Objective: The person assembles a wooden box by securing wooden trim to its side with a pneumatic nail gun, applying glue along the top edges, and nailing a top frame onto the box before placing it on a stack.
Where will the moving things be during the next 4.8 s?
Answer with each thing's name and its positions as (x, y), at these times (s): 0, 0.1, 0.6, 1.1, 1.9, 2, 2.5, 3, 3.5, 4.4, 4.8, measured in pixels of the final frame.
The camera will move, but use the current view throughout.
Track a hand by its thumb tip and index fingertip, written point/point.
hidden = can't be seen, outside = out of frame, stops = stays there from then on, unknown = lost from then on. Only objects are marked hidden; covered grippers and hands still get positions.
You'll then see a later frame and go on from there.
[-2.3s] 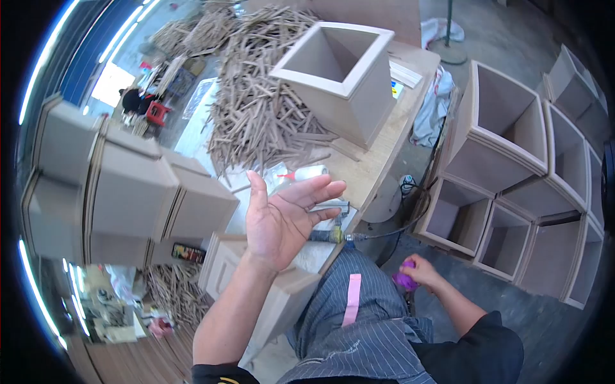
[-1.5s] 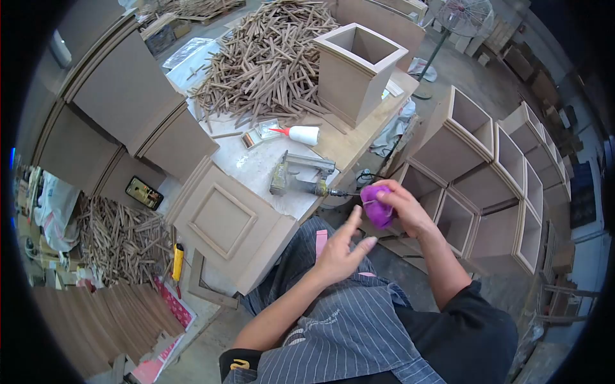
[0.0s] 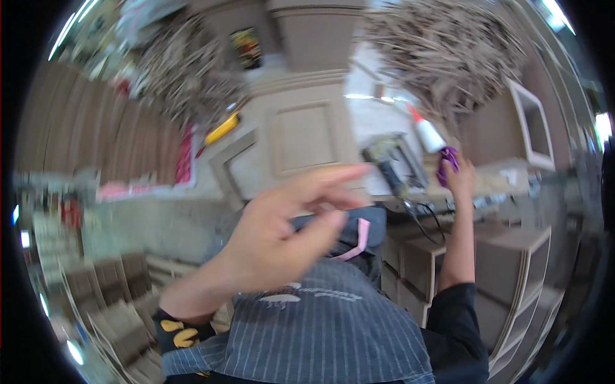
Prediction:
wooden box with side trim: (306, 130) (306, 130) (306, 130) (306, 130) (308, 147) (307, 148) (310, 150) stops
green pneumatic nail gun: (394, 163) (394, 163) (394, 163) (394, 163) (394, 163) (394, 163) (394, 163) (394, 163) (403, 156) (317, 68) (307, 68)
left hand: (337, 222)/(362, 172) (339, 243)/(379, 182) (152, 183)/(172, 151) (98, 226)/(125, 165) (261, 139)/(235, 108) (266, 135)/(242, 103) (274, 137)/(251, 102) (272, 136)/(250, 104) (274, 127)/(248, 114) (274, 126)/(273, 105) (276, 125)/(274, 107)
right hand: (446, 161)/(458, 152) (438, 148)/(442, 144) (365, 132)/(370, 123) (333, 115)/(338, 104) (298, 117)/(288, 103) (295, 117)/(285, 103) (292, 120)/(281, 107) (306, 103)/(298, 83) (381, 175)/(394, 143) (300, 78)/(305, 66) (288, 78)/(295, 69)

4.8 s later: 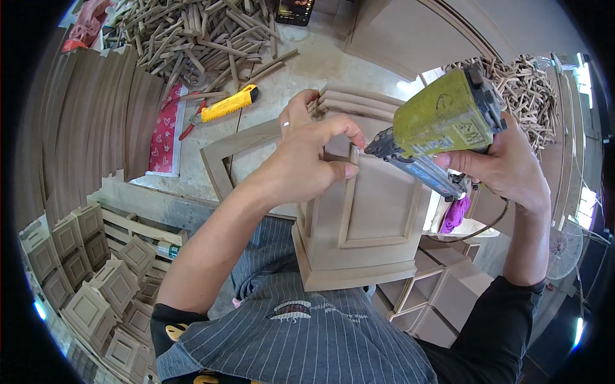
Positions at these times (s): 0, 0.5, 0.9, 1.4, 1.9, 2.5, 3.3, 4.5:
wooden box with side trim: (363, 190) (361, 188) (361, 187) (362, 187) (364, 187) (370, 191) (364, 197) (376, 199)
green pneumatic nail gun: (442, 130) (433, 118) (425, 113) (423, 107) (420, 105) (420, 106) (455, 140) (446, 249)
left hand: (349, 171)/(356, 144) (349, 171)/(341, 124) (350, 168)/(317, 114) (353, 167)/(305, 93) (351, 166)/(307, 95) (351, 167)/(309, 88) (350, 168)/(304, 91) (315, 240)/(294, 204)
right hand: (438, 164)/(435, 133) (430, 144)/(429, 124) (423, 143)/(422, 123) (422, 139)/(418, 114) (419, 137)/(421, 111) (421, 136)/(417, 110) (449, 172)/(459, 146) (437, 166)/(426, 154)

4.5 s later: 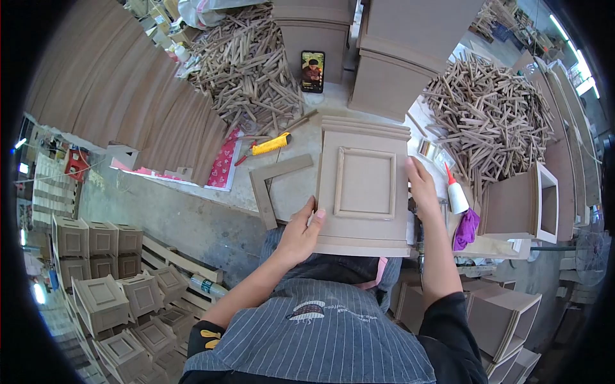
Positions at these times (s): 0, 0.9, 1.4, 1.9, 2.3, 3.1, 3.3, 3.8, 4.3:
wooden box with side trim: (363, 186) (374, 170) (370, 192) (374, 194) (374, 194) (378, 192) stops
white glue bottle with red nozzle: (455, 195) (455, 195) (455, 195) (455, 195) (456, 191) (485, 198) (445, 170) (403, 153) (395, 150)
left hand: (320, 212)/(309, 198) (297, 202)/(312, 192) (309, 229)/(310, 212) (280, 205)/(260, 185) (294, 208)/(291, 188) (317, 191)/(316, 171) (320, 198)/(318, 173) stops
right hand: (409, 160)/(406, 160) (408, 221)/(423, 205) (442, 227)/(442, 211) (455, 212)/(464, 202) (449, 206)/(468, 192) (506, 214)/(507, 188) (456, 195)/(483, 158) (409, 180)/(438, 140) (401, 176)/(426, 140)

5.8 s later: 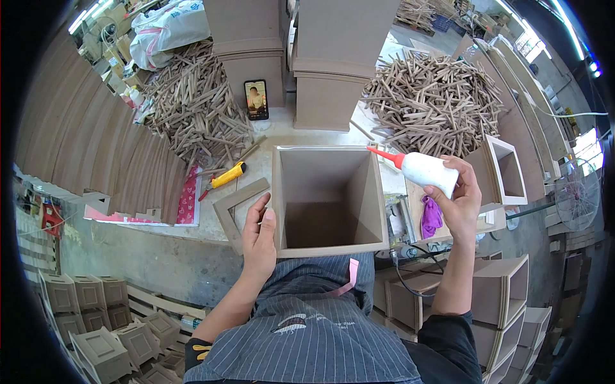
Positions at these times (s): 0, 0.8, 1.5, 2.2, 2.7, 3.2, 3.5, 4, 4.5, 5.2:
white glue bottle with red nozzle: (423, 170) (345, 159) (340, 164) (347, 210) (346, 246) (354, 264) (379, 265) (416, 267) (443, 266) (435, 183)
left hand: (269, 211)/(268, 193) (289, 262)/(249, 213) (289, 262)/(250, 212) (291, 266)/(250, 213) (288, 262)/(245, 212) (287, 261)/(247, 212) (287, 260)/(247, 211) (287, 259)/(250, 212) (291, 260)/(253, 212) (298, 259)/(252, 209)
right hand: (425, 189)/(444, 165) (352, 174)/(373, 140) (346, 181)/(365, 146) (356, 229)/(373, 191) (355, 266)/(373, 228) (362, 284)/(380, 249) (385, 284)/(406, 252) (421, 285)/(443, 256) (446, 283)/(467, 257) (445, 193)/(459, 176)

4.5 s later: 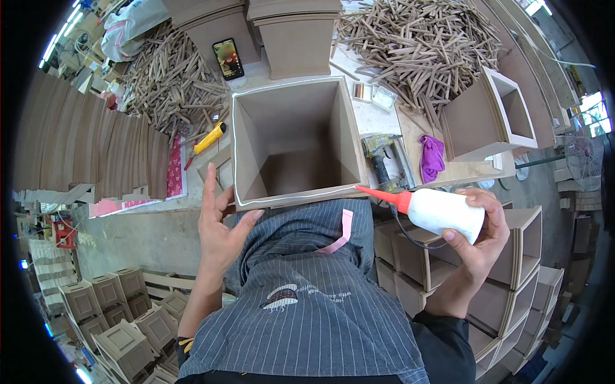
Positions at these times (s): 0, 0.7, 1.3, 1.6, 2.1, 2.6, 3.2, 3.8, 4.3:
white glue bottle with red nozzle: (437, 211) (419, 108) (413, 109) (418, 124) (430, 159) (437, 193) (445, 220) (451, 150) (407, 117)
left hand: (258, 213)/(212, 165) (263, 211)/(211, 162) (263, 211)/(211, 163) (264, 211)/(212, 162) (262, 209)/(212, 163) (261, 209)/(214, 163) (261, 209)/(213, 163) (198, 191)/(173, 162) unknown
right hand: (442, 234)/(468, 201) (433, 120)/(449, 101) (420, 118)/(440, 97) (426, 136)/(447, 114) (436, 174)/(460, 149) (442, 209)/(467, 183) (445, 237)/(472, 211) (465, 160)/(466, 146) (417, 117)/(419, 120)

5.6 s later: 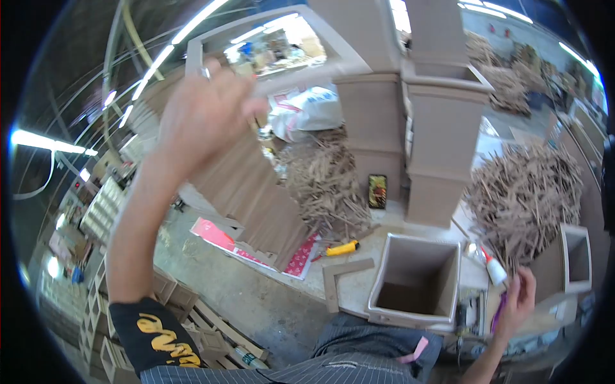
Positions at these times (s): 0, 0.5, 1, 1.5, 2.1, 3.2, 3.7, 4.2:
square wooden frame: (274, 53) (402, 221) (406, 242) (421, 271) (418, 275) stops
left hand: (259, 107)/(248, 80) (368, 284)/(367, 249) (381, 314)/(376, 275) (371, 260)/(373, 244) (371, 264)/(372, 251) (396, 237)/(398, 220) (407, 240)/(408, 227) (407, 239)/(409, 226)
right hand: (516, 280)/(520, 271) (428, 284)/(436, 262) (466, 262)/(473, 237) (476, 288)/(478, 271) (463, 292)/(468, 274) (449, 304)/(460, 287) (420, 333)/(426, 313) (422, 334)/(427, 313)

